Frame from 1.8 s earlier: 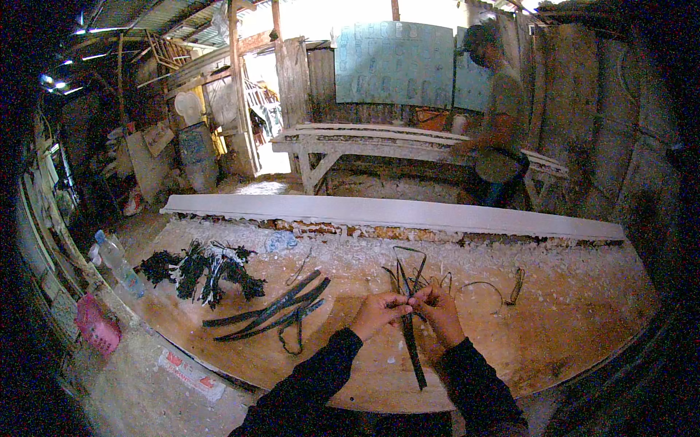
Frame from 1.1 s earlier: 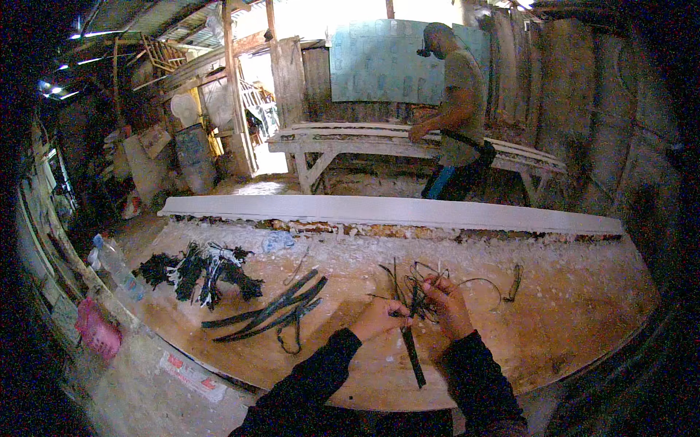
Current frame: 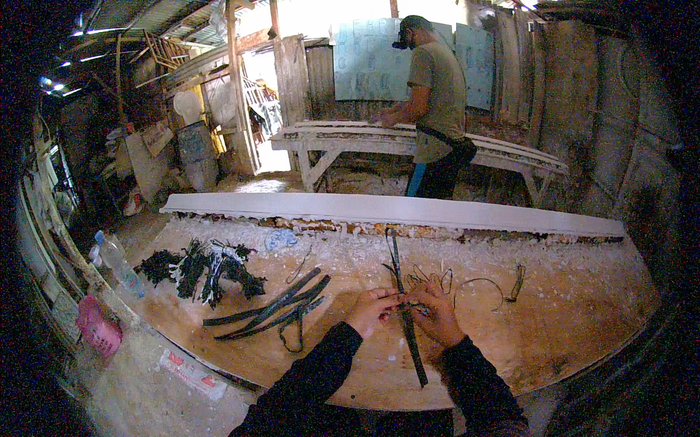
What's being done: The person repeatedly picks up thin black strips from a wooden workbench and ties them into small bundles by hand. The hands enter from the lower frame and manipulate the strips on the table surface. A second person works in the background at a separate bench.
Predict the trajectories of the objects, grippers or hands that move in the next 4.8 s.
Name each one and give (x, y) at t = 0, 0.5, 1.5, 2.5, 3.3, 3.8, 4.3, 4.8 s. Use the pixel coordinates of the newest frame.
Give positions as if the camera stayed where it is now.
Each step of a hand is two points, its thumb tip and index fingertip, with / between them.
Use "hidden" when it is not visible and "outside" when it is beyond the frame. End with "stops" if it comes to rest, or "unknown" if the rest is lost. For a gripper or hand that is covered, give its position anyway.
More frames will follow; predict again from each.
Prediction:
thin black strip: (396, 265) (395, 266) (385, 267) (414, 267) (423, 268) (421, 272) (431, 276) (409, 299)
right hand: (412, 311)/(406, 298) (410, 313)/(406, 304) (409, 303)/(408, 300) (414, 301)/(412, 294) (416, 297)/(414, 296) (420, 302)/(420, 300) (420, 305)/(416, 301) (419, 295)/(420, 296)

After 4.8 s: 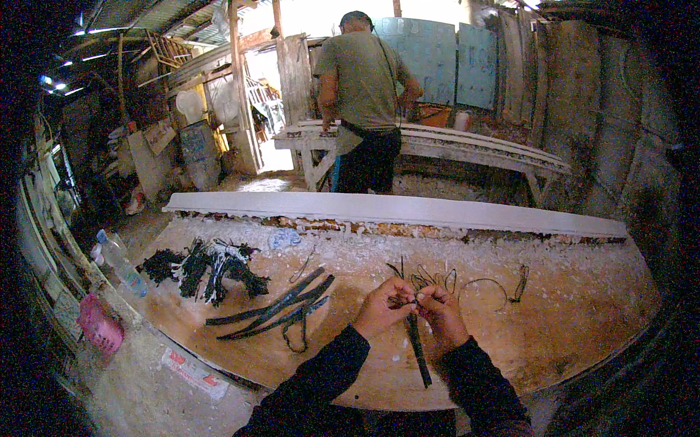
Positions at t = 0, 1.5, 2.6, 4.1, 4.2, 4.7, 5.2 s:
left hand: (413, 307)/(407, 293) (402, 297)/(396, 286) (410, 301)/(398, 283) (406, 298)/(404, 295) (400, 294)/(399, 293) (395, 289)/(393, 284) (410, 308)/(411, 282)
right hand: (423, 295)/(423, 296) (413, 304)/(412, 298) (419, 302)/(421, 301) (415, 301)/(414, 299) (414, 302)/(415, 298) (407, 305)/(410, 296) (426, 290)/(432, 286)

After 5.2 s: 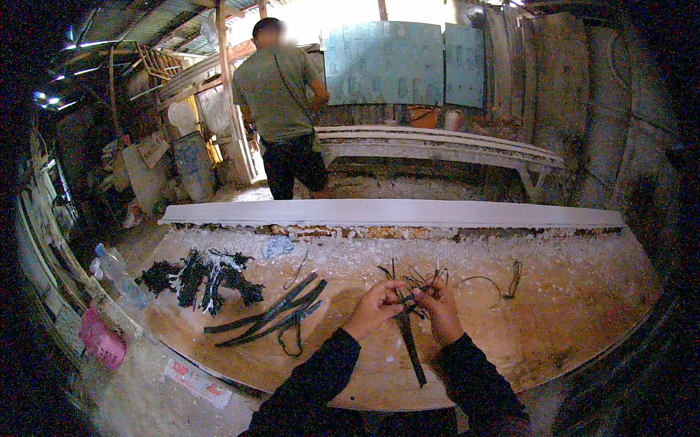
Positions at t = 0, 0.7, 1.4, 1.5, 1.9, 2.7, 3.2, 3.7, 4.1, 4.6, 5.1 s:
thin black strip: (408, 298) (390, 298) (389, 297) (391, 298) (394, 298) (413, 300) (376, 299) (409, 300) (404, 291) (384, 304) (417, 299)
left hand: (403, 309)/(403, 284) (375, 288)/(373, 278) (374, 285)/(375, 284) (378, 287)/(379, 286) (381, 290)/(382, 289) (399, 306)/(392, 306) (367, 283)/(366, 283) (404, 310)/(399, 310) (387, 293)/(381, 296) (372, 291)/(375, 290) (405, 314)/(400, 314)
right hand: (416, 290)/(423, 287) (425, 291)/(410, 287) (407, 307)/(407, 303) (410, 304)/(411, 300) (407, 304)/(415, 286) (428, 289)/(429, 284) (398, 320)/(390, 316) (421, 292)/(425, 290) (424, 290)/(425, 284) (398, 326)/(396, 322) (429, 285)/(431, 280)

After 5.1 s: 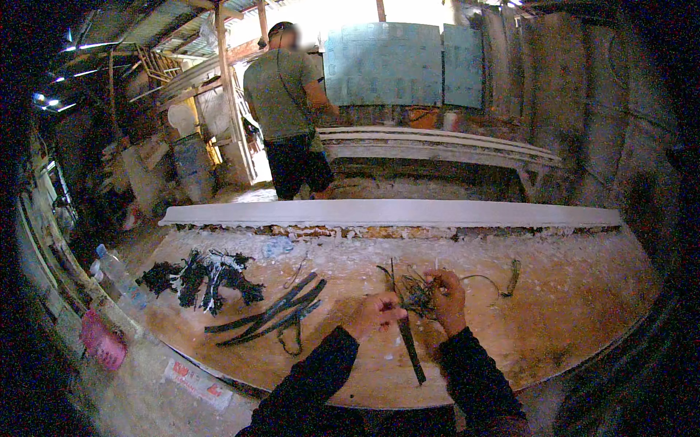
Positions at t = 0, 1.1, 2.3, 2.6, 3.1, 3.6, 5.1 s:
thin black strip: (416, 297) (421, 302) (418, 302) (416, 299) (373, 307) (382, 310) (382, 310)
left hand: (404, 312)/(399, 313) (417, 325)/(412, 326) (410, 313)/(405, 312) (412, 317)/(401, 317) (368, 285)/(364, 286) (380, 292)/(379, 290) (374, 293)/(377, 290)
right hand: (428, 283)/(430, 279) (425, 284)/(428, 278) (430, 290)/(434, 293) (423, 288)/(424, 284) (386, 328)/(379, 324) (389, 324)/(392, 319) (386, 327)/(388, 321)

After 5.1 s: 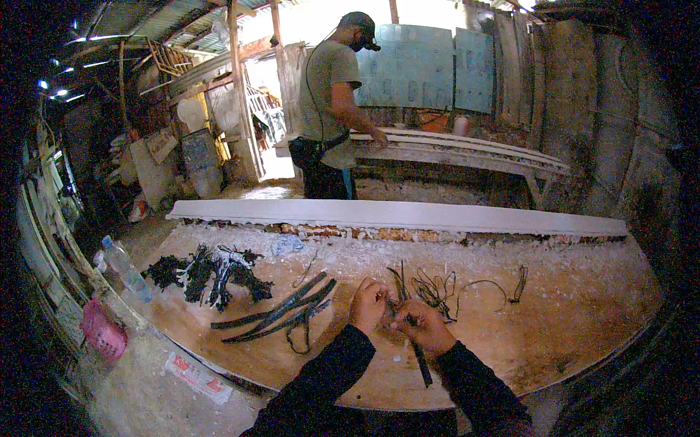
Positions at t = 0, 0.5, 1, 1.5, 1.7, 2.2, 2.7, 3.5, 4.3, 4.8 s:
thin black strip: (390, 309) (423, 305) (425, 298) (393, 299) (385, 300) (401, 302) stops
thin black strip: (418, 346) (418, 346) (418, 346) (418, 346) (418, 346) (418, 346) (418, 346) (409, 324) (407, 300) (402, 291)
thin black strip: (418, 351) (418, 351) (418, 351) (418, 351) (418, 351) (418, 351) (418, 351) (418, 351) (418, 351) (393, 332)
left hand: (383, 292)/(386, 288) (426, 318)/(426, 323) (409, 302)/(412, 305) (374, 279)/(372, 281) (366, 275)/(365, 280) (380, 281)/(380, 273) (381, 290)/(384, 283) (395, 304)/(403, 292) (396, 294)/(407, 281) (396, 301)/(403, 292)
right hand: (395, 326)/(397, 320) (441, 289)/(444, 283) (435, 290)/(437, 289) (410, 317)/(408, 319) (400, 317)/(398, 316) (429, 295)/(433, 293) (409, 321)/(411, 312) (409, 317)/(415, 319) (418, 304)/(416, 298) (424, 300)/(421, 294)

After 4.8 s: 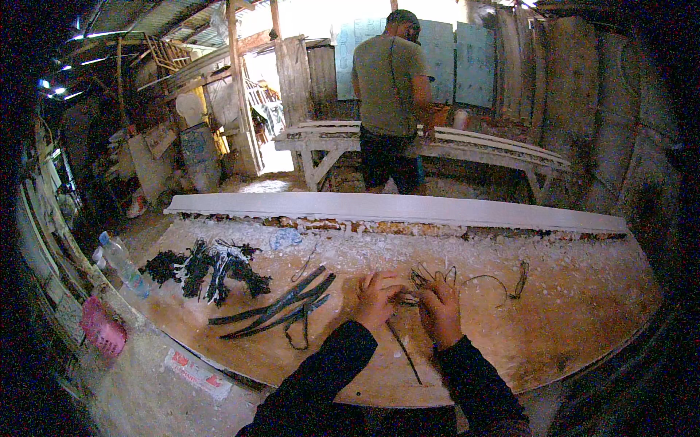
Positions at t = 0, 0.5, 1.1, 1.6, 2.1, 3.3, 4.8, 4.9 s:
thin black strip: (405, 291) (385, 277) (384, 279) (425, 275) (433, 277) (410, 240) (424, 291) (428, 292)
left hand: (396, 299)/(404, 289) (356, 269)/(358, 256) (336, 261)/(340, 250) (385, 287)/(388, 280) (386, 290)/(382, 292) (401, 294)/(398, 294) (416, 316)/(410, 318) (416, 320)/(409, 322)
right hand: (425, 298)/(422, 292) (419, 291)/(423, 288) (439, 293)/(440, 297) (488, 263)/(481, 258) (489, 264)/(485, 260) (419, 294)/(420, 292) (434, 282)/(430, 271) (440, 277)/(437, 266)

